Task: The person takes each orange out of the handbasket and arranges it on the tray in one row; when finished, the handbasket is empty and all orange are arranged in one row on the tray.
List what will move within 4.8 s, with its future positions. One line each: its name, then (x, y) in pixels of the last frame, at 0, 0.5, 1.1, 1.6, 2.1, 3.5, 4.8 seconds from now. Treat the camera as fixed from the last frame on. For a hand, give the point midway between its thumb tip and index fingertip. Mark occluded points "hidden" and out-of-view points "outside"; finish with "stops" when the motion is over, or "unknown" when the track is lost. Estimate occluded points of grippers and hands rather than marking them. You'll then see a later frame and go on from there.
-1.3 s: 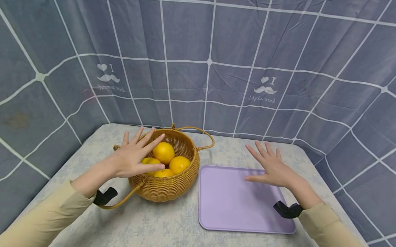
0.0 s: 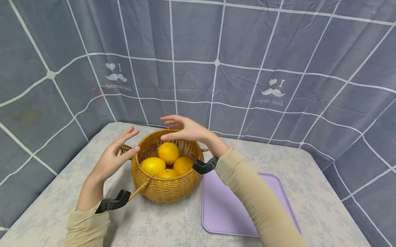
left hand: (135, 140) (135, 143) (138, 147) stops
right hand: (160, 128) (149, 133) (156, 143) (158, 151) (161, 154) (160, 157) (158, 157)

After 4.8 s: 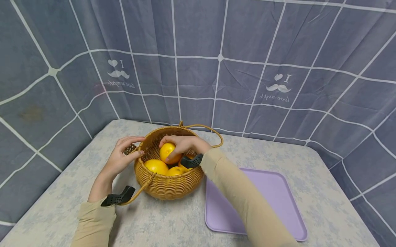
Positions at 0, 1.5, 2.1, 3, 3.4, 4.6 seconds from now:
orange: (171, 153) (178, 143) (203, 141) (223, 170) (221, 178) (219, 184)
right hand: (161, 155) (171, 140) (199, 139) (219, 169) (217, 175) (213, 183)

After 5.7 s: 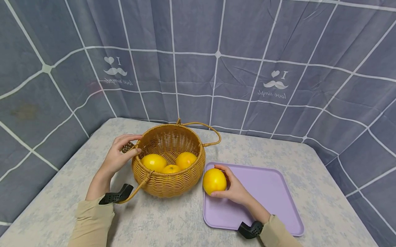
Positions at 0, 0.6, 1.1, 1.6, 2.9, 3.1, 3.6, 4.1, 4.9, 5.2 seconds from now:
right hand: (211, 179) (212, 178) (216, 168) (212, 143) (150, 124) (145, 131) (144, 142) (145, 149) (147, 159) (149, 160)

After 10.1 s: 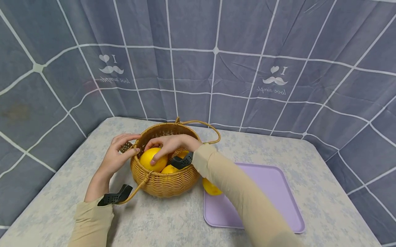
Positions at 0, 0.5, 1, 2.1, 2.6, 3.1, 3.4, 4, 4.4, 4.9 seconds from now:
orange: (153, 160) (154, 158) (154, 156) (181, 143) (202, 142) (222, 148) (229, 155) (237, 166) (241, 172) (241, 177)
right hand: (146, 158) (147, 156) (150, 152) (181, 138) (202, 139) (223, 145) (230, 152) (238, 163) (242, 170) (242, 175)

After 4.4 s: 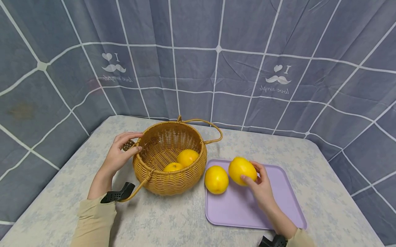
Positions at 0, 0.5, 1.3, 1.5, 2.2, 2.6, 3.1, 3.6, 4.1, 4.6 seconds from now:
orange: (243, 172) (243, 176) (241, 178) (241, 177) (240, 179) stops
right hand: (244, 169) (244, 174) stops

